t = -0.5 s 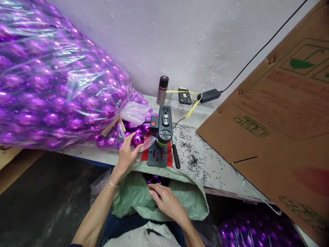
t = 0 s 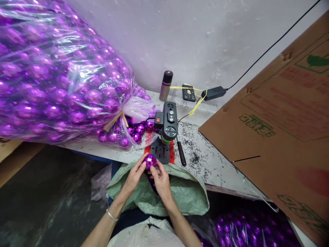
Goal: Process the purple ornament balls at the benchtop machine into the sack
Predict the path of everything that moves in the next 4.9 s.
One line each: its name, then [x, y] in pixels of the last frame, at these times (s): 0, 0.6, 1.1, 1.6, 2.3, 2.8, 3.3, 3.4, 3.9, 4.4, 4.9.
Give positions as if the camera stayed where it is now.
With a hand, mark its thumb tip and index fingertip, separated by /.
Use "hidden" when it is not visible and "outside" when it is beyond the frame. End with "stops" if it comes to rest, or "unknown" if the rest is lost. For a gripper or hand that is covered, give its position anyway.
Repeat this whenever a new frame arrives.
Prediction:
shiny purple ornament ball: [151, 162] [154, 145] [160, 148] [162, 148] [162, 148] [162, 148] [163, 148] [163, 148] [160, 149] hidden hidden
black drill press lever: [181, 154] [181, 154] [181, 154] [181, 154] [179, 160] [176, 162] [175, 163] [175, 163] [182, 156] [178, 160] [179, 159]
left hand: [147, 163]/[147, 153] [157, 146]/[153, 139] [164, 153]/[159, 141] [164, 153]/[160, 141] [165, 153]/[160, 142] [165, 153]/[160, 142] [165, 153]/[161, 142] [165, 153]/[161, 142] [163, 158]/[158, 144] [143, 148]/[145, 140] [140, 139]/[138, 134]
right hand: [150, 166]/[152, 159] [152, 174]/[145, 174] unknown

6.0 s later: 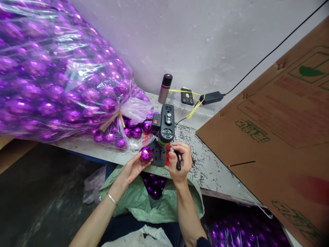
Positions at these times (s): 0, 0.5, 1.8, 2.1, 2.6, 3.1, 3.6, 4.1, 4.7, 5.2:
shiny purple ornament ball: [146, 154] [171, 192] hidden hidden hidden hidden hidden hidden hidden hidden
shiny purple ornament ball: [137, 132] [137, 132] [141, 129] [135, 134] [150, 150] [156, 149] [159, 150] stops
black drill press lever: [177, 159] [178, 157] [178, 157] [178, 157] [178, 157] [178, 157] [178, 157] [172, 165] [173, 165] [170, 164]
left hand: [143, 153]/[148, 151] [155, 180]/[159, 179] [142, 134]/[138, 125] [139, 137]/[134, 128] [151, 149]/[149, 147] [161, 154]/[155, 143] [162, 155]/[156, 143] stops
right hand: [171, 154]/[172, 149] [162, 197]/[175, 181] unknown

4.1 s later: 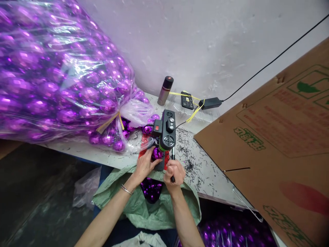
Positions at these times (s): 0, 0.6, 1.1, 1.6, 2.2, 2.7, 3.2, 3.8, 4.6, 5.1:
shiny purple ornament ball: [157, 153] [158, 154] [158, 152] [154, 176] hidden hidden hidden hidden hidden hidden
shiny purple ornament ball: [148, 130] [148, 130] [148, 130] [148, 130] [148, 129] [142, 155] [153, 153] [157, 153] stops
black drill press lever: [173, 171] [173, 171] [170, 170] [178, 168] [177, 169] [181, 165] [180, 167] [179, 168] [172, 171] [170, 171]
left hand: [161, 158]/[156, 147] [161, 158]/[156, 147] [161, 158]/[156, 147] [156, 186]/[155, 167] [150, 131]/[147, 125] [143, 150]/[141, 144] [156, 155]/[151, 146] [159, 157]/[156, 146] stops
right hand: [170, 168]/[165, 172] [170, 171]/[165, 173] [169, 170]/[163, 173] [177, 161]/[170, 170] [175, 162]/[168, 171] [177, 157]/[172, 168] [176, 159]/[170, 167] [175, 161]/[169, 167] [172, 171]/[164, 173] [169, 171]/[163, 174]

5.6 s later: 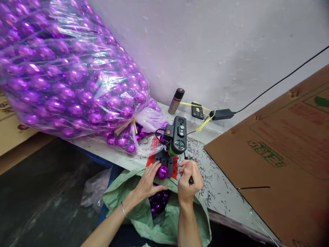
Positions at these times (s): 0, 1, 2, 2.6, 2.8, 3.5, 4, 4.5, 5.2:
shiny purple ornament ball: hidden [138, 156] [157, 160] [164, 159] [166, 159] [166, 160] [166, 160] [167, 160] [163, 193]
black drill press lever: [189, 172] [186, 175] [187, 175] [187, 174] [186, 174] [183, 177] [181, 178] [181, 178] [187, 174]
left hand: [164, 181]/[161, 162] [140, 160]/[138, 147] [160, 163]/[155, 152] [166, 165]/[164, 153] [167, 165]/[167, 154] [168, 167]/[166, 154] [168, 167]/[166, 154] [168, 166]/[166, 153] [165, 194]/[162, 170]
right hand: [188, 164]/[180, 173] [183, 168]/[176, 174] [184, 168]/[177, 175] [183, 168]/[177, 174] [184, 168]/[177, 174] [181, 172]/[174, 176] [180, 177]/[173, 179] [179, 176]/[172, 178] [185, 166]/[178, 174]

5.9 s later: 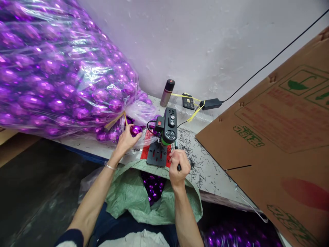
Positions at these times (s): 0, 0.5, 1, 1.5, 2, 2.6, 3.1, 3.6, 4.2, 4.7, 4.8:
shiny purple ornament ball: [136, 130] [151, 149] [158, 149] [159, 151] [160, 151] [160, 151] hidden hidden hidden hidden hidden
shiny purple ornament ball: hidden hidden [139, 136] [139, 136] [139, 136] [139, 136] [138, 138] [144, 139] [158, 147] [161, 149] [161, 148]
left hand: [140, 134]/[134, 126] [152, 149]/[148, 143] [161, 154]/[157, 144] [162, 156]/[158, 145] [162, 156]/[158, 145] [161, 157]/[158, 146] [141, 146]/[140, 137] [143, 143]/[139, 133] [158, 153]/[154, 144] [161, 155]/[158, 145] [161, 155]/[158, 145]
right hand: [176, 154]/[170, 163] [178, 152]/[171, 161] [177, 153]/[170, 161] [175, 157]/[169, 163] [172, 163]/[167, 166] [179, 152]/[172, 160] [175, 157]/[169, 165] [176, 154]/[171, 163] [178, 150]/[173, 160] [177, 154]/[170, 162] [174, 158]/[168, 164]

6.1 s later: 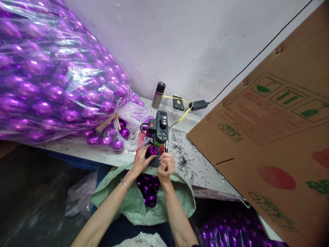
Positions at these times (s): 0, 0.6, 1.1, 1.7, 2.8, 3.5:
shiny purple ornament ball: [154, 150] [162, 192] hidden hidden hidden hidden
shiny purple ornament ball: [124, 133] [124, 130] [133, 140] [151, 147] stops
black drill press lever: [166, 163] [170, 157] [172, 155] [173, 155] [167, 161] [167, 161]
left hand: [155, 153]/[152, 144] [131, 137]/[131, 131] [133, 139]/[130, 135] [153, 152]/[149, 144] [155, 155]/[152, 145] [155, 154]/[152, 144]
right hand: [167, 157]/[160, 162] [168, 153]/[162, 161] [170, 149]/[164, 158] [170, 148]/[164, 156] [165, 158]/[160, 162] [166, 160]/[160, 163]

